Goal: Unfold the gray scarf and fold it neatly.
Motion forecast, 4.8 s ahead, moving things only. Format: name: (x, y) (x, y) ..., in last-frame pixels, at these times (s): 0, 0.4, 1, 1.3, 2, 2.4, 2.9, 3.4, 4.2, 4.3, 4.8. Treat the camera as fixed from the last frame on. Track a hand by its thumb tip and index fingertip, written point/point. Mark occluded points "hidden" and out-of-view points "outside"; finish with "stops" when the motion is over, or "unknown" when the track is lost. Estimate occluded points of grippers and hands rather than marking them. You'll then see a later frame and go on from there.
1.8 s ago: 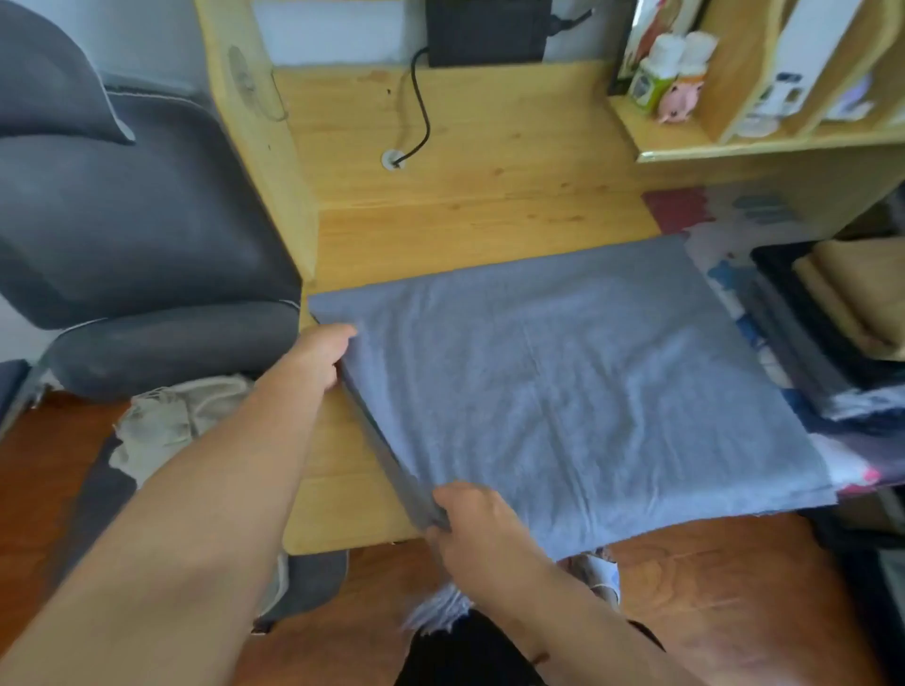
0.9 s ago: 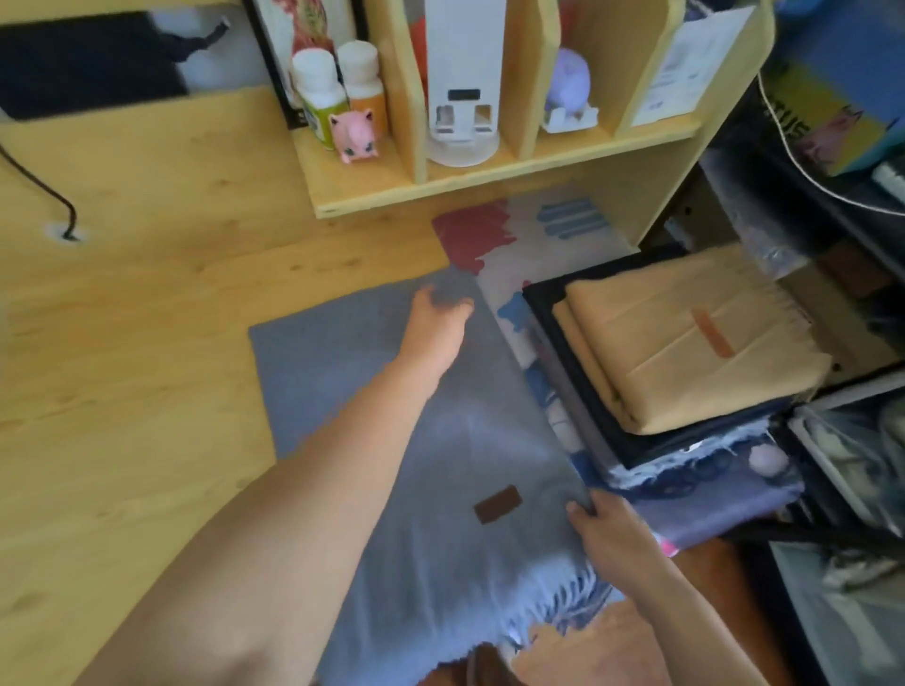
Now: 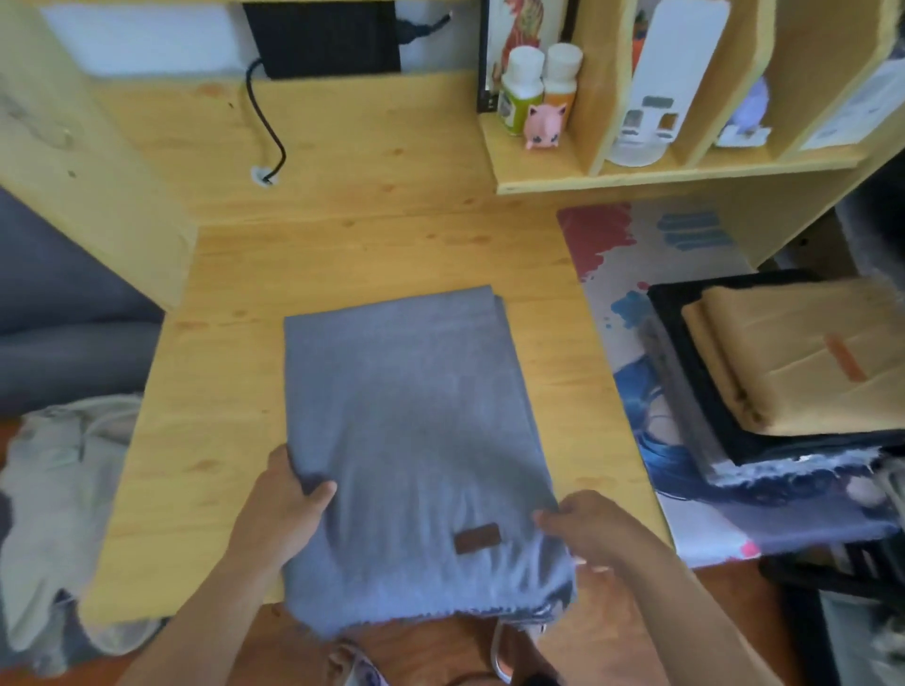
gray fringed scarf: (417, 460) (418, 453) (425, 441) (423, 487) (177, 495) hidden hidden (56, 97) (336, 484) (331, 496) (358, 418)
left hand: (331, 486)/(301, 462) (328, 391)/(289, 363) (326, 346)/(318, 345) (301, 406)/(276, 407) unknown
right hand: (534, 516)/(551, 537) (463, 312)/(472, 317) (484, 324)/(461, 300) (511, 369)/(502, 379) outside unknown

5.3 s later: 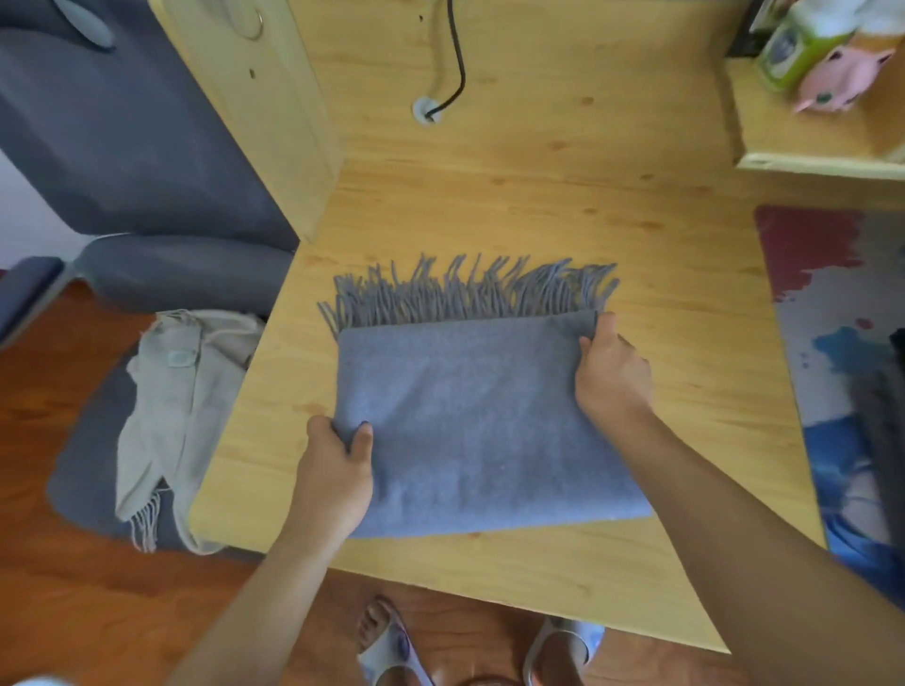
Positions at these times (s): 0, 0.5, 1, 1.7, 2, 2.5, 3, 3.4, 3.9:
gray fringed scarf: (478, 417) (481, 419) (500, 453) (530, 477) (529, 461) (520, 450) (525, 467) (532, 440) (518, 422)
left hand: (365, 418)/(354, 435) (450, 405)/(440, 356) (473, 511)/(438, 472) (519, 414)/(499, 358) (507, 413)/(494, 362) (493, 605)/(540, 543) (471, 605)/(491, 564) (506, 381)/(502, 396) (620, 538)/(606, 481)
right hand: (591, 336)/(601, 330) (601, 342)/(638, 305) (529, 382)/(519, 335) (552, 398)/(550, 347) (620, 447)/(620, 391) (615, 623)/(593, 550) (627, 552)/(601, 482) (624, 465)/(620, 476) (643, 421)/(635, 445)

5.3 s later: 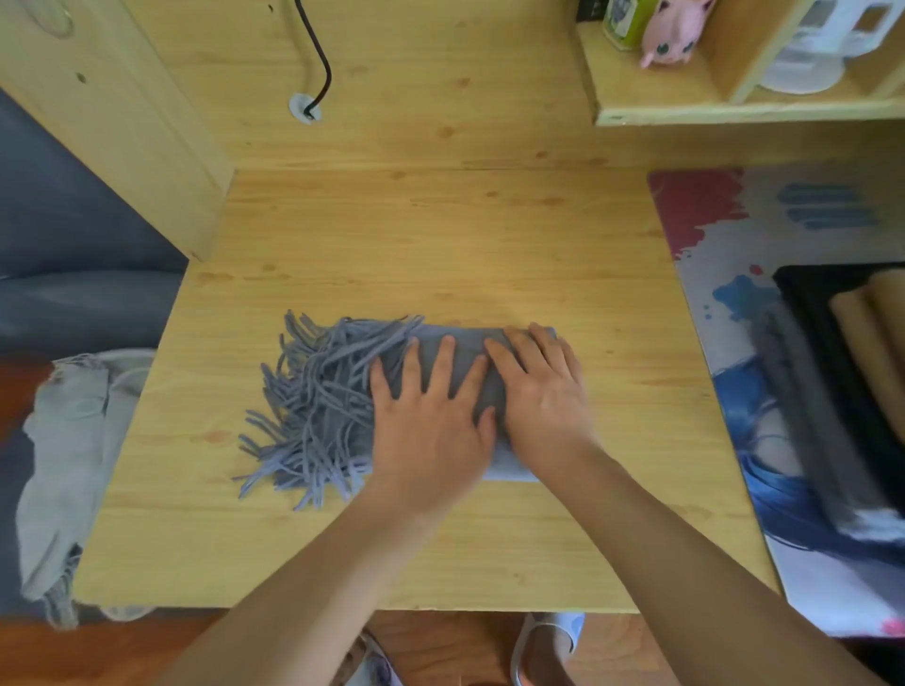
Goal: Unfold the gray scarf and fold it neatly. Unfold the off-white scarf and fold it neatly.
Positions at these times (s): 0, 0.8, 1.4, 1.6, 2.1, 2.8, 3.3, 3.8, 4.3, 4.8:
gray fringed scarf: (431, 400) (436, 401) (499, 407) (730, 543) hidden outside outside outside outside outside
left hand: (486, 409)/(478, 358) (416, 370)/(383, 324) (539, 341)/(529, 386) (462, 395)/(437, 391) outside outside outside outside/(840, 301) (609, 362)/(610, 392) outside
right hand: (513, 389)/(502, 343) (520, 363)/(554, 316) (430, 493)/(461, 420) (357, 674)/(345, 454) outside outside outside outside (772, 328)/(747, 312) (29, 498)/(77, 499)

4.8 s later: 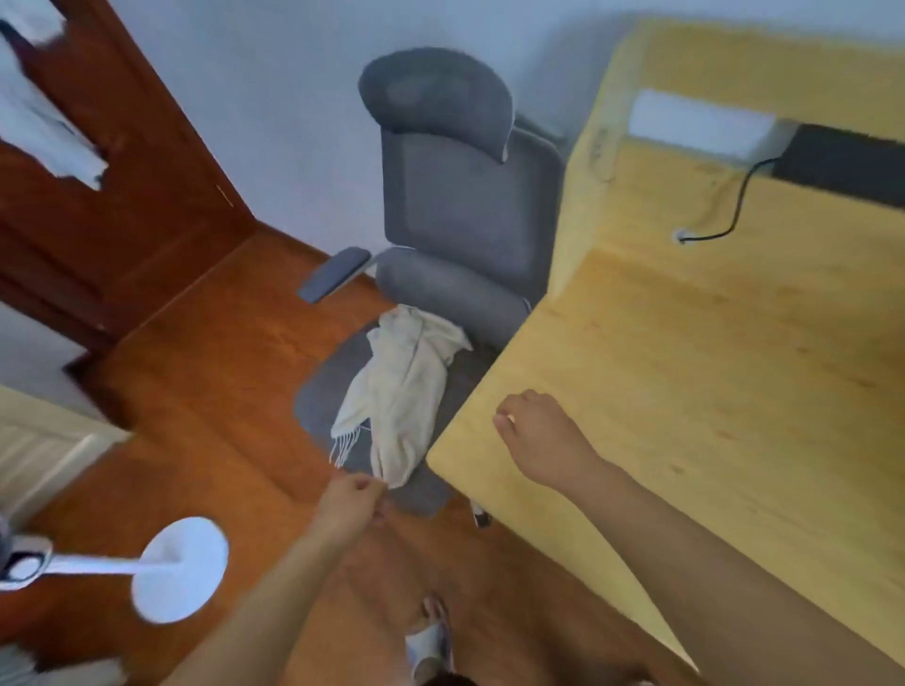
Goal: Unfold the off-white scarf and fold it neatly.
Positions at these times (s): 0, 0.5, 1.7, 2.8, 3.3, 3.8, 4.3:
off-white fringed scarf: (400, 385) (400, 385) (649, 332) outside (689, 487) (800, 252) (650, 491)
left hand: (380, 492)/(387, 507) (378, 477)/(378, 476) outside outside (463, 328)/(473, 343) (459, 132)/(477, 113) (483, 503)/(501, 447)
right hand: (502, 412)/(503, 422) (429, 427)/(431, 418) outside unknown

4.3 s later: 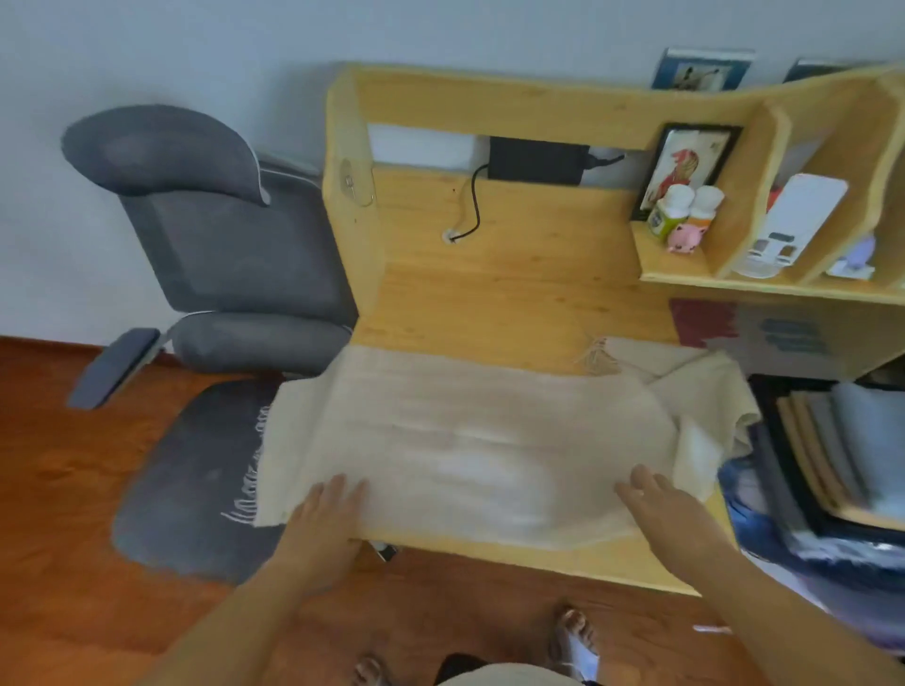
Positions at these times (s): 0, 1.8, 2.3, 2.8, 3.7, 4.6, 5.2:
off-white fringed scarf: (495, 450) (665, 447) (771, 453) (489, 451) (482, 461) (527, 462) (531, 451)
left hand: (357, 532)/(358, 471) (553, 515)/(542, 478) (517, 420)/(507, 407) (379, 459)/(381, 471) (416, 530)/(397, 503) (360, 538)/(343, 528) (393, 369)/(390, 367)
right hand: (683, 544)/(634, 498) outside (860, 332)/(878, 355) (623, 529)/(610, 490) (630, 492)/(636, 486) (616, 518)/(595, 466) (666, 508)/(671, 476)

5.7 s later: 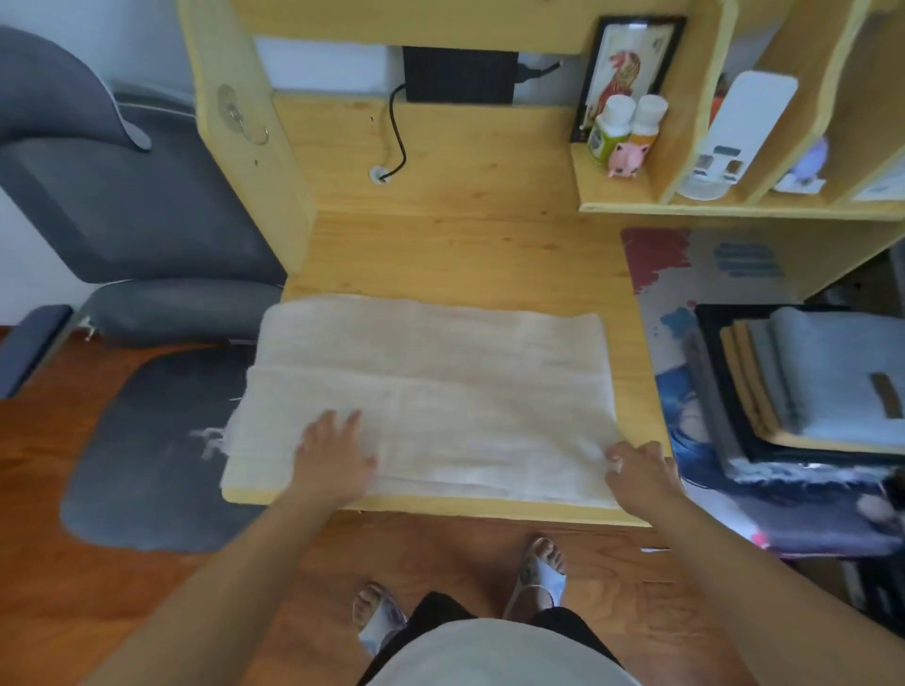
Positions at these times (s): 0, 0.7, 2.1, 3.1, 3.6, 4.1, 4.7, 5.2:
off-white fringed scarf: (431, 399) (440, 396) (477, 395) (412, 380) (445, 390) (460, 370) (491, 336) (310, 341)
left hand: (368, 451)/(350, 405) (351, 481)/(373, 448) (289, 436)/(289, 424) (351, 477)/(353, 419) (378, 449)/(374, 390) (373, 393)/(371, 396) (464, 246)/(469, 281) (242, 102)/(314, 156)
right hand: (618, 471)/(610, 458) (650, 403)/(645, 408) (501, 477)/(510, 413) (568, 439)/(577, 412) (708, 393)/(698, 396) (713, 376)/(690, 348) (528, 203)/(524, 156) (451, 318)/(435, 327)

